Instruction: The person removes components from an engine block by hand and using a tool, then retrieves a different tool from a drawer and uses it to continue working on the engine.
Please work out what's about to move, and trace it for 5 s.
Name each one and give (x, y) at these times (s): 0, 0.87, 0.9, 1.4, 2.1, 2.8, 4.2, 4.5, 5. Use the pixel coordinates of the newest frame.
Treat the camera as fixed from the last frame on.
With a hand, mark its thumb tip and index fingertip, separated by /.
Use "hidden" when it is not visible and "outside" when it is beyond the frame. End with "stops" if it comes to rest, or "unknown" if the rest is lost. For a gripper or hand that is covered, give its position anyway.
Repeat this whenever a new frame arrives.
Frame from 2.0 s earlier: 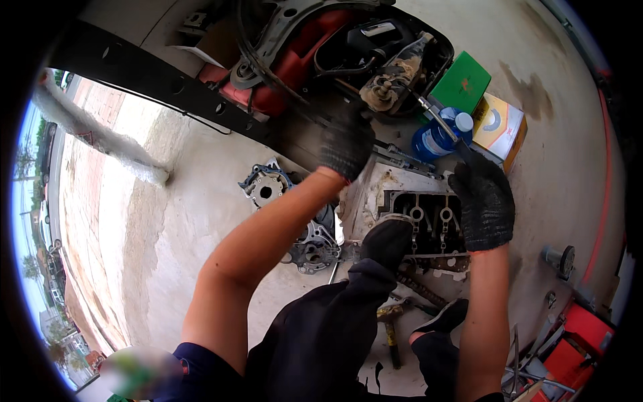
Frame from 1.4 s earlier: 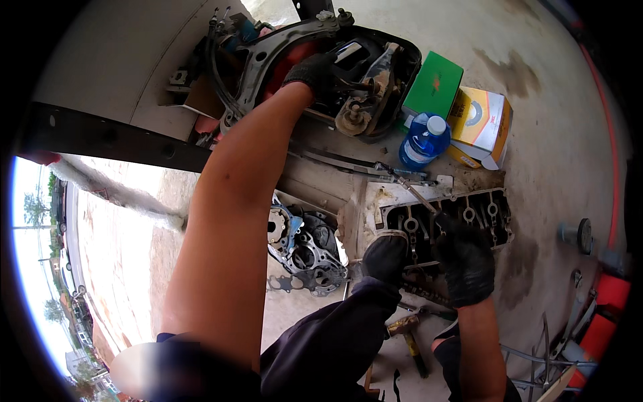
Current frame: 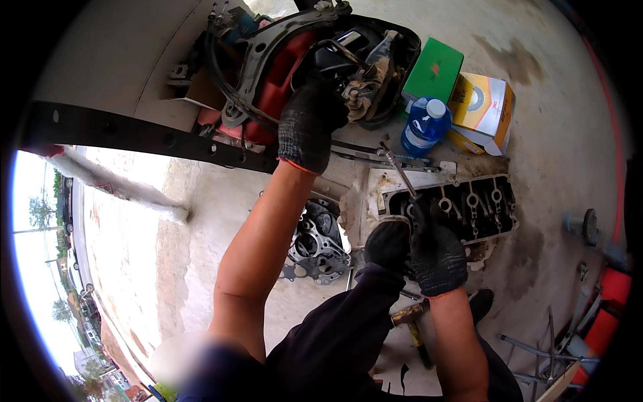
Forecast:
slim metal driver tool with dark handle: (406, 182) (525, 226) (523, 221) (506, 192) (513, 198) (510, 199) (509, 198) (513, 195) hidden
left hand: (324, 91)/(336, 87) (411, 265)/(419, 253) (411, 265)/(420, 253) (411, 261)/(417, 252) (416, 257)/(416, 250) (418, 259)/(416, 251) (417, 259)/(424, 251) (495, 213)/(499, 200) (515, 186)/(515, 176)
right hand: (437, 225)/(433, 206) (543, 224)/(542, 224) (541, 219)/(540, 220) (515, 196)/(516, 187) (520, 193)/(517, 182) (516, 197)/(515, 189) (516, 191)/(518, 180) (520, 184)/(525, 171) (525, 196)/(526, 190)

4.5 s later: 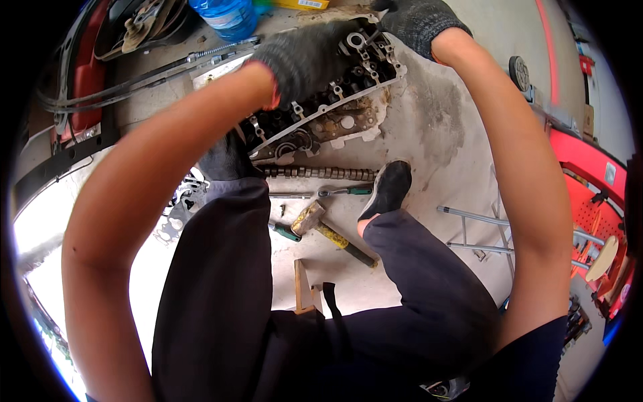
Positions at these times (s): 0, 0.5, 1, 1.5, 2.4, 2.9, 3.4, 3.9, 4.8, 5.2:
slim metal driver tool with dark handle: (378, 30) hidden hidden hidden (127, 67) (134, 91) (356, 58) (344, 56) hidden hidden
left hand: (351, 56)/(354, 40) (383, 24)/(383, 16) (391, 38)/(383, 25) (414, 12)/(408, 4) (129, 73)/(130, 81) (142, 102)/(152, 102) (341, 106)/(341, 105) (330, 143)/(325, 143) (359, 51)/(367, 38) (361, 49)/(372, 36)
right hand: (382, 13)/(388, 0) (389, 19)/(394, 16) (391, 6)/(410, 7) (437, 8)/(428, 2) (213, 99)/(212, 93) (179, 94)/(179, 87) (373, 54)/(383, 52) (354, 51)/(356, 43) (339, 27)/(345, 17) (335, 26)/(343, 16)

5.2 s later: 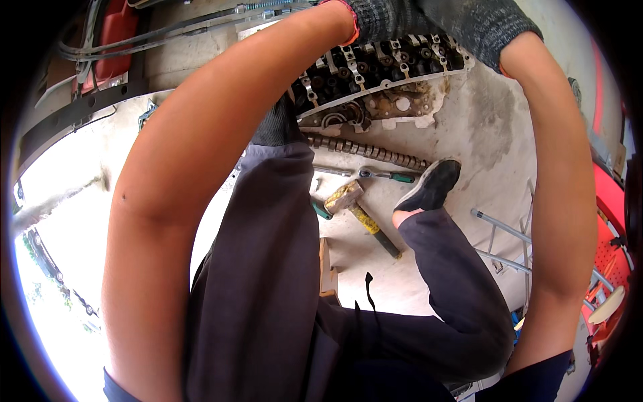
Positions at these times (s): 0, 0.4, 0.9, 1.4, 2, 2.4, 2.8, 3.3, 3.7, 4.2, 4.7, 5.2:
slim metal driver tool with dark handle: hidden hidden outside outside outside (442, 6) outside (160, 12) (173, 6) (172, 20) (388, 147) (512, 240)
left hand: (438, 31)/(449, 20) (440, 30)/(458, 20) (435, 28)/(451, 22) (433, 23)/(450, 15) (429, 18)/(442, 13) outside outside (172, 7)/(171, 27) (179, 11)/(178, 23) (187, 17)/(196, 29) (393, 186)/(399, 154) (152, 153)/(146, 125)
right hand: outside outside (426, 13)/outside (442, 9)/outside outside (475, 9)/outside outside (216, 9)/(215, 6) (245, 17)/(240, 12) (278, 36)/(270, 31) (358, 145)/(354, 132) (491, 271)/(499, 245)

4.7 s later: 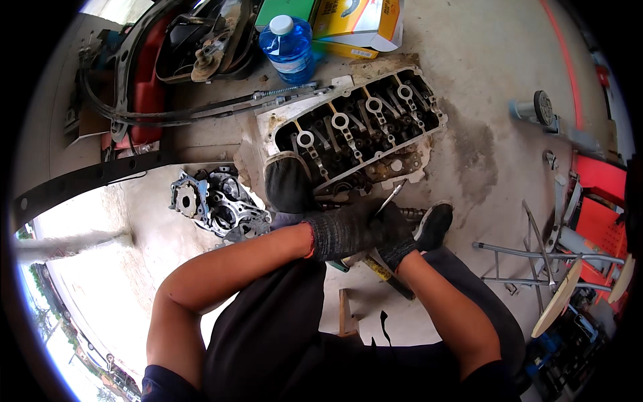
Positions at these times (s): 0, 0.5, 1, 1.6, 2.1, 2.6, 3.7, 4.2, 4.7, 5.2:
slim metal driver tool with dark handle: (385, 205) (493, 269) (469, 338) (489, 271) (499, 265) (495, 265) (485, 267) (484, 273) (479, 272) (468, 283)
left hand: (391, 234)/(394, 209) (210, 218)/(201, 195) (251, 205)/(242, 198) (314, 167)/(303, 169) (306, 168)/(302, 166) (275, 183)/(267, 165) (249, 165)/(266, 164) (254, 173)/(266, 167) (266, 176)/(270, 172) (278, 177)/(276, 175)
right hand: (363, 207)/(359, 197) (477, 282)/(480, 261) (451, 353)/(456, 332) (476, 302)/(476, 276) (492, 300)/(493, 272) (487, 295)/(492, 283) (481, 304)/(483, 286) (475, 304)/(483, 284) (474, 306)/(479, 286) (461, 312)/(464, 298)

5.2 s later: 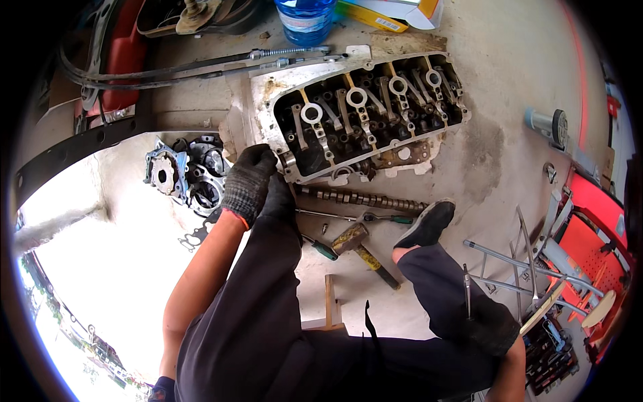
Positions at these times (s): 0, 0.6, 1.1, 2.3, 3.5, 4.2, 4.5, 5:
slim metal driver tool with dark handle: (468, 297) (332, 258) (344, 260) stops
left hand: (271, 154)/(267, 150) (290, 182)/(290, 178) (302, 188)/(302, 185) (293, 176)/(292, 166) (287, 137)/(288, 136) (279, 147)/(273, 140) (270, 152)/(270, 147) (272, 163)/(272, 149)
right hand: (457, 325)/(460, 309) (330, 275)/(332, 255) (345, 264)/(351, 253) (392, 220)/(389, 216) (387, 214)/(387, 209) (323, 240)/(324, 230) (443, 148)/(442, 142) (456, 82)/(442, 85)

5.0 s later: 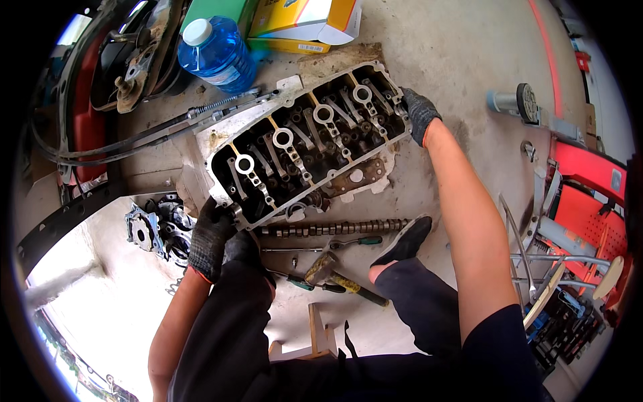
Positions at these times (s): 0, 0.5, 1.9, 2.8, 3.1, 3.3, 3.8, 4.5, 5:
engine cylinder head: (306, 146) (310, 147) (307, 153) (302, 161) (280, 155) (270, 156) (257, 162) (266, 169) (314, 163)
left hand: (229, 212)/(229, 197) (254, 224)/(247, 215) (252, 215)/(251, 205) (208, 195)/(211, 197) (198, 165)/(205, 176) (194, 156)/(209, 157) (176, 164)/(192, 162) (177, 170)/(184, 172) (215, 196)/(196, 171)
right hand: (400, 86)/(387, 93) (401, 73)/(399, 85) (411, 96)/(406, 103) (465, 197)/(460, 192) (433, 230)/(424, 227) (439, 212)/(430, 209) (432, 198)/(426, 193) (416, 181)/(408, 177) (405, 166)/(398, 151)

